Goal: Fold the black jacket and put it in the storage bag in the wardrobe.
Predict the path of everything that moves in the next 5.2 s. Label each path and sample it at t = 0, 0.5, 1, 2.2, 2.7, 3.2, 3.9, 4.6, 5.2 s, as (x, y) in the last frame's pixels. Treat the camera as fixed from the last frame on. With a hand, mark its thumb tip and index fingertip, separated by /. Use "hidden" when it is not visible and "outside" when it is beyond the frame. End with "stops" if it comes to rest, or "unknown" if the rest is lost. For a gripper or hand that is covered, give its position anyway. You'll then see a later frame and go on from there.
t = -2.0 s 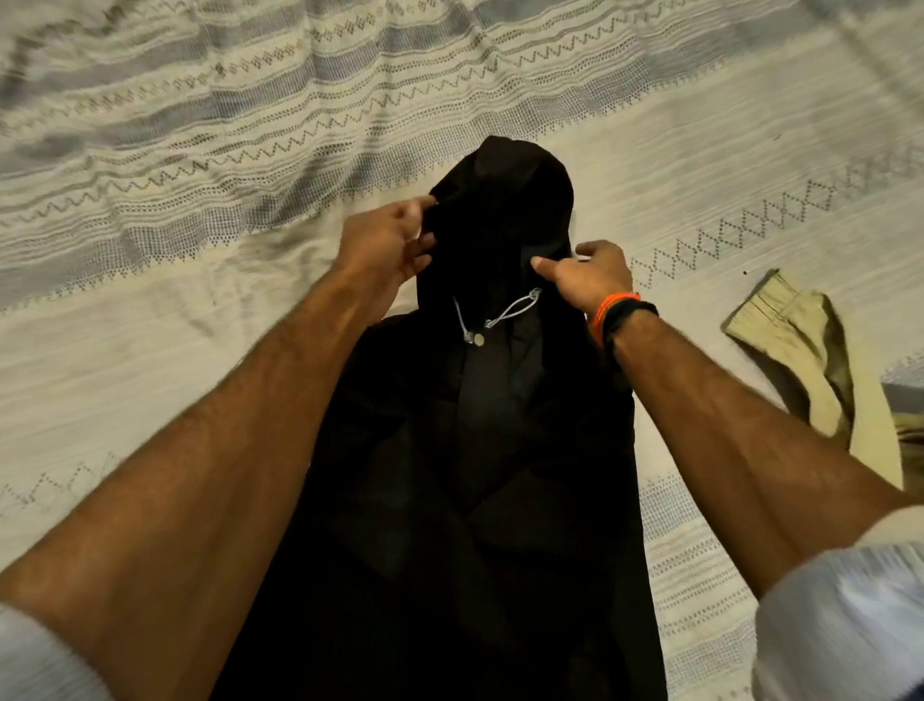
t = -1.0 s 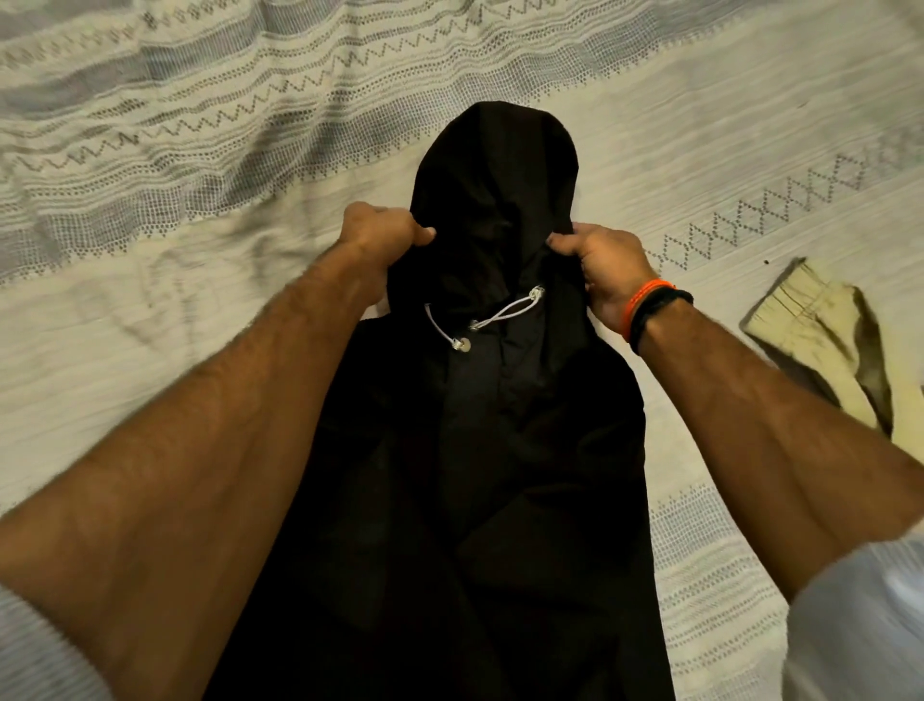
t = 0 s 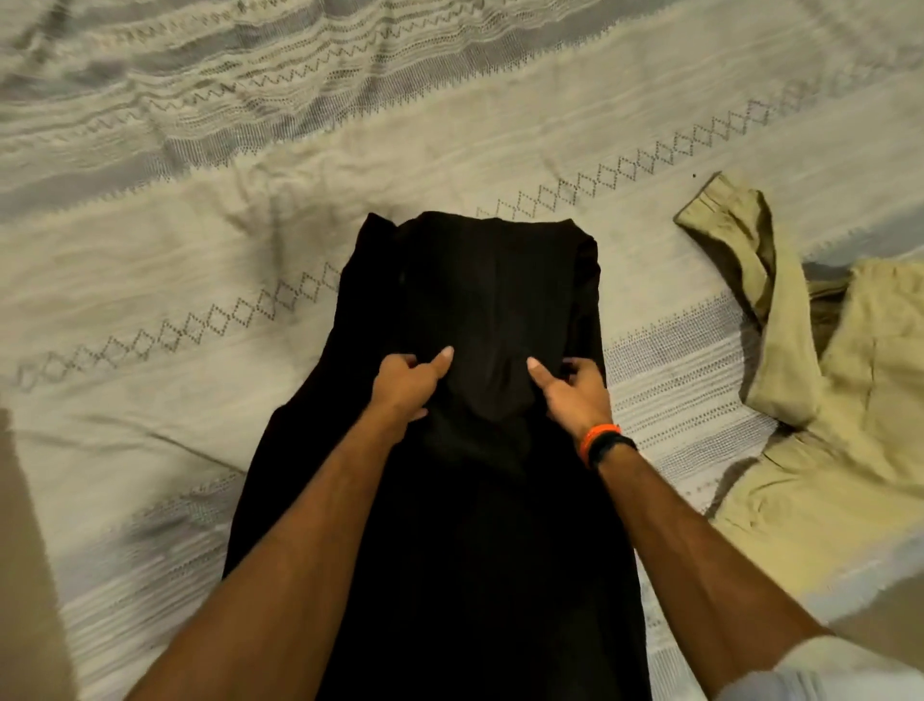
black hooded jacket: (459, 484) (449, 508) (459, 515) (455, 497) (456, 504) (446, 507) (446, 507) (449, 539) (452, 498)
left hand: (448, 347)/(409, 357) (424, 486)/(407, 481) (470, 326)/(449, 290) (456, 338)/(384, 283) (451, 349)/(380, 296) (443, 470)/(377, 400) outside/(317, 659) (388, 394)/(344, 360) (389, 300)/(372, 303)
right hand: (523, 352)/(551, 362) (508, 486)/(517, 483) (528, 368)/(535, 339) (500, 339)/(569, 288) (499, 348)/(567, 303) (503, 487)/(558, 418) outside/(578, 693) (545, 415)/(586, 380) (551, 314)/(569, 328)

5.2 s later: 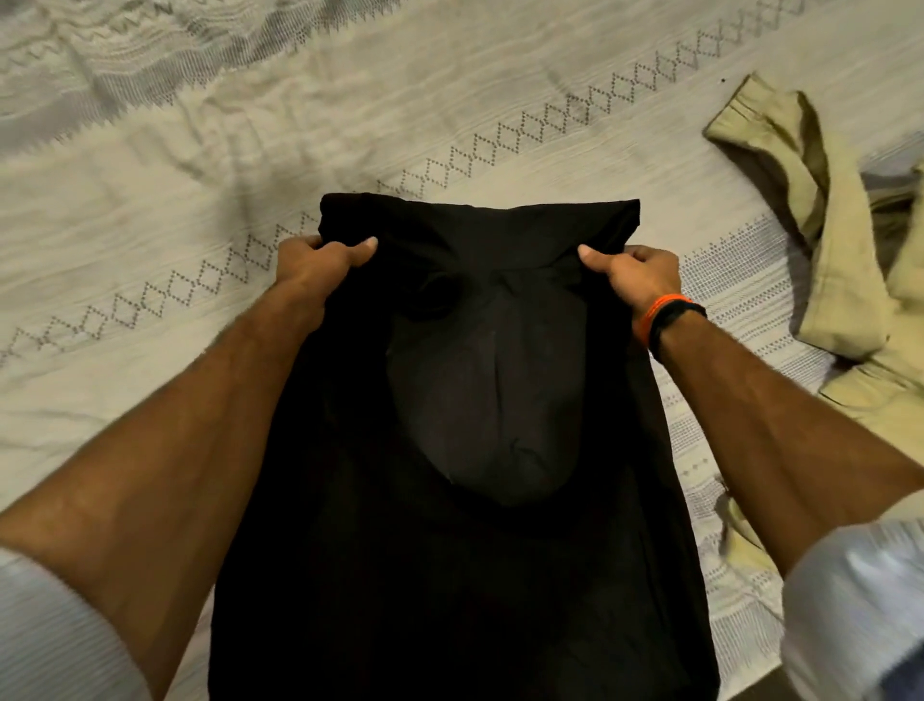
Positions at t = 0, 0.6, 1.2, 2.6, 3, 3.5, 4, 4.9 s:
black hooded jacket: (469, 470) (472, 523) (461, 546) (466, 556) (466, 549) (469, 552) (469, 495) (466, 478)
left hand: (380, 243)/(360, 251) (328, 419)/(295, 389) (339, 598)/(307, 578) (415, 505)/(366, 438) (400, 486)/(358, 426) (378, 457)/(372, 391) (347, 413)/(329, 362) (341, 662)/(355, 567)
right hand: (575, 244)/(593, 263) (632, 437)/(647, 391) (615, 593)/(639, 588) (520, 518)/(583, 446) (528, 496)/(589, 436) (538, 480)/(554, 417) (553, 426)/(574, 367) (586, 643)/(576, 587)

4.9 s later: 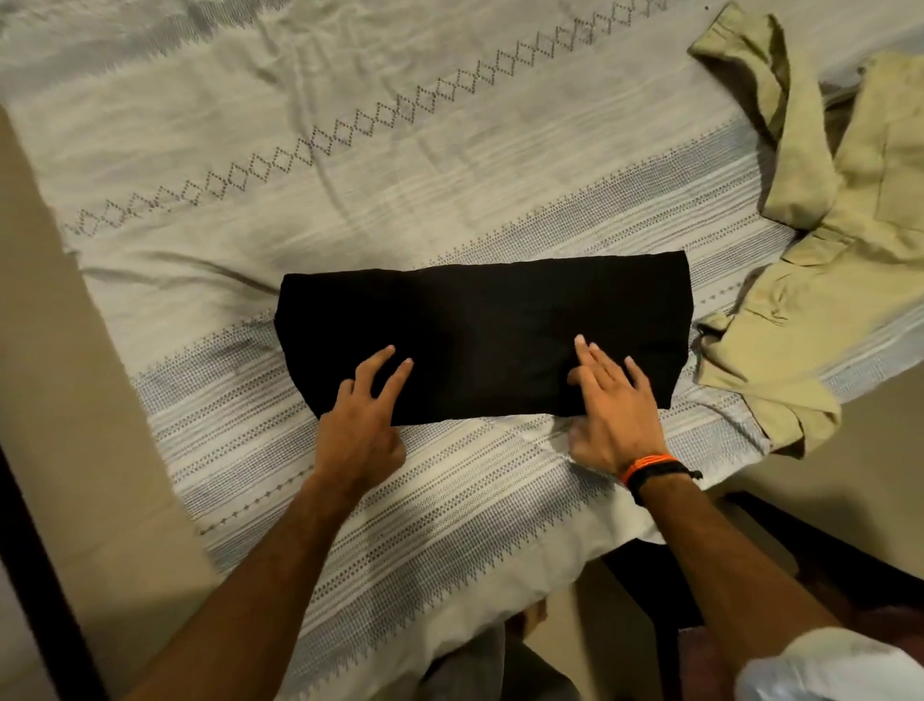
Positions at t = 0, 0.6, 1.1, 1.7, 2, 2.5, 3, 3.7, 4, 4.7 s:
black hooded jacket: (485, 340) (484, 335) (484, 336) (486, 332) (485, 331) (499, 334) (512, 344) (508, 314) outside (532, 368)
left hand: (390, 433)/(402, 360) (446, 330)/(407, 269) (446, 332)/(408, 278) (422, 332)/(374, 286) (421, 327)/(374, 278) (517, 305)/(479, 263) (514, 290)/(477, 295) (456, 209)/(446, 244) (462, 28)/(438, 43) (486, 373)/(457, 387)
right hand: (581, 427)/(574, 390) (494, 327)/(526, 265) (485, 326)/(519, 270) (527, 329)/(569, 275) (537, 340)/(572, 299) (485, 381)/(493, 400) (514, 363)/(518, 358) (550, 229)/(539, 232) (630, 15)/(633, 15) (591, 351)/(572, 373)

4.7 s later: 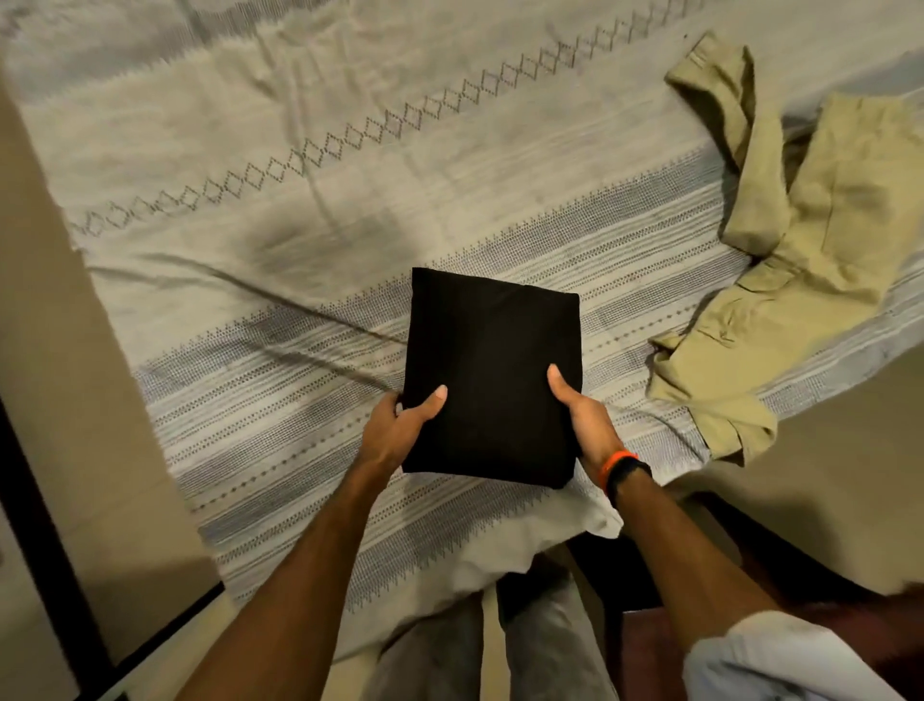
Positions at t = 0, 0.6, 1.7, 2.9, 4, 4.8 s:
black hooded jacket: (492, 379) (494, 374) (487, 381) (461, 387) hidden hidden
left hand: (448, 382)/(428, 390) (493, 370)/(469, 316) (458, 360)/(430, 325) (413, 389)/(407, 379) unknown
right hand: (543, 368)/(531, 384) (507, 369)/(528, 325) (518, 372)/(558, 351) (510, 382)/(518, 366) unknown

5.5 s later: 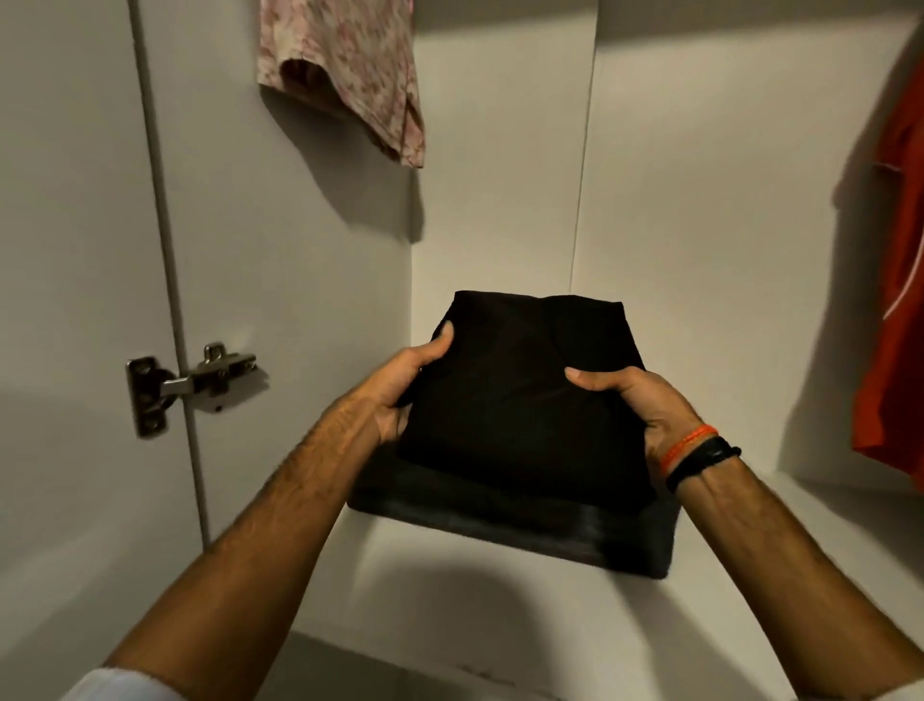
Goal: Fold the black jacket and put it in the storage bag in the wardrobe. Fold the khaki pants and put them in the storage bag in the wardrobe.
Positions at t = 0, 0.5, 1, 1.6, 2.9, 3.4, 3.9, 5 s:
black hooded jacket: (530, 397) (525, 359) (520, 378) (486, 420) (454, 425) (446, 420) (447, 441) hidden
dark grey fabric storage bag: (513, 520) (517, 473) (515, 469) (516, 479) (511, 452) (504, 448) (495, 455) hidden
left hand: (459, 330)/(474, 368) (427, 394)/(413, 383) (398, 376)/(391, 369) (385, 403)/(373, 381) (384, 415)/(372, 387) (383, 413)/(370, 386) (438, 410)/(429, 381) unknown
right hand: (566, 379)/(569, 368) (546, 335)/(557, 331) (540, 360)/(552, 355) (506, 406)/(508, 412) (417, 473)/(415, 421) (429, 477)/(418, 421) (468, 431)/(478, 408) unknown

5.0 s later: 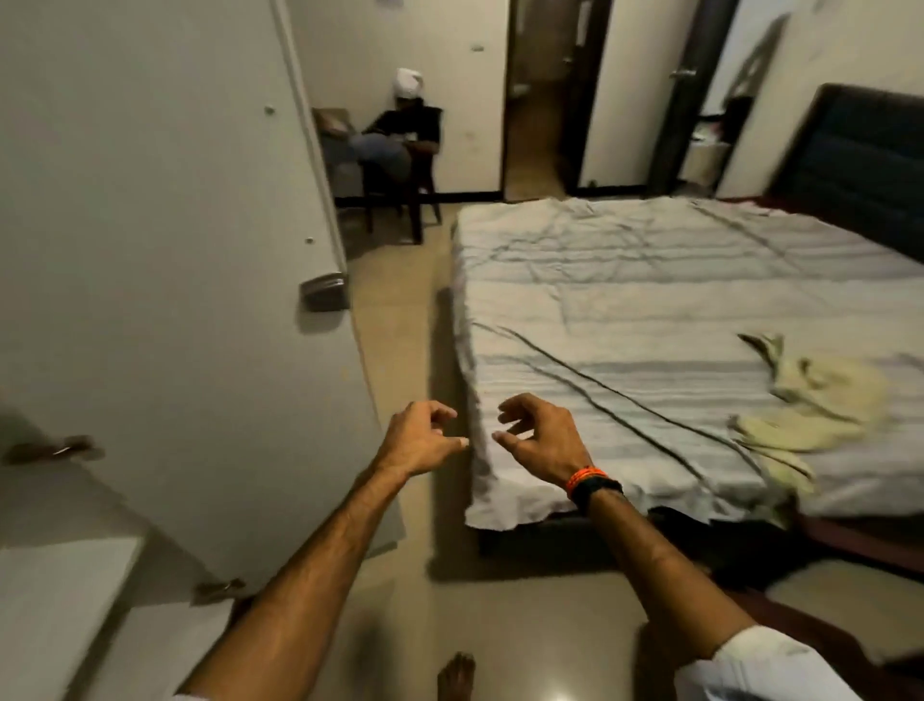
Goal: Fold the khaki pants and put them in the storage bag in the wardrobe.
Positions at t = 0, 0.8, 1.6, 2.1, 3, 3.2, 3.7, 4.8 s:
khaki cargo pants: (816, 405) (816, 405) (816, 405) (812, 417) (896, 349) outside (920, 294) (887, 272)
left hand: (469, 447)/(453, 421) (726, 410)/(720, 401) (827, 361)/(820, 360) (839, 359)/(810, 364) (910, 313)/(917, 288) outside outside (777, 242)/(780, 233)
right hand: (493, 439)/(500, 416) (785, 443)/(794, 436) (885, 384)/(880, 378) (850, 374)/(853, 374) outside outside outside outside

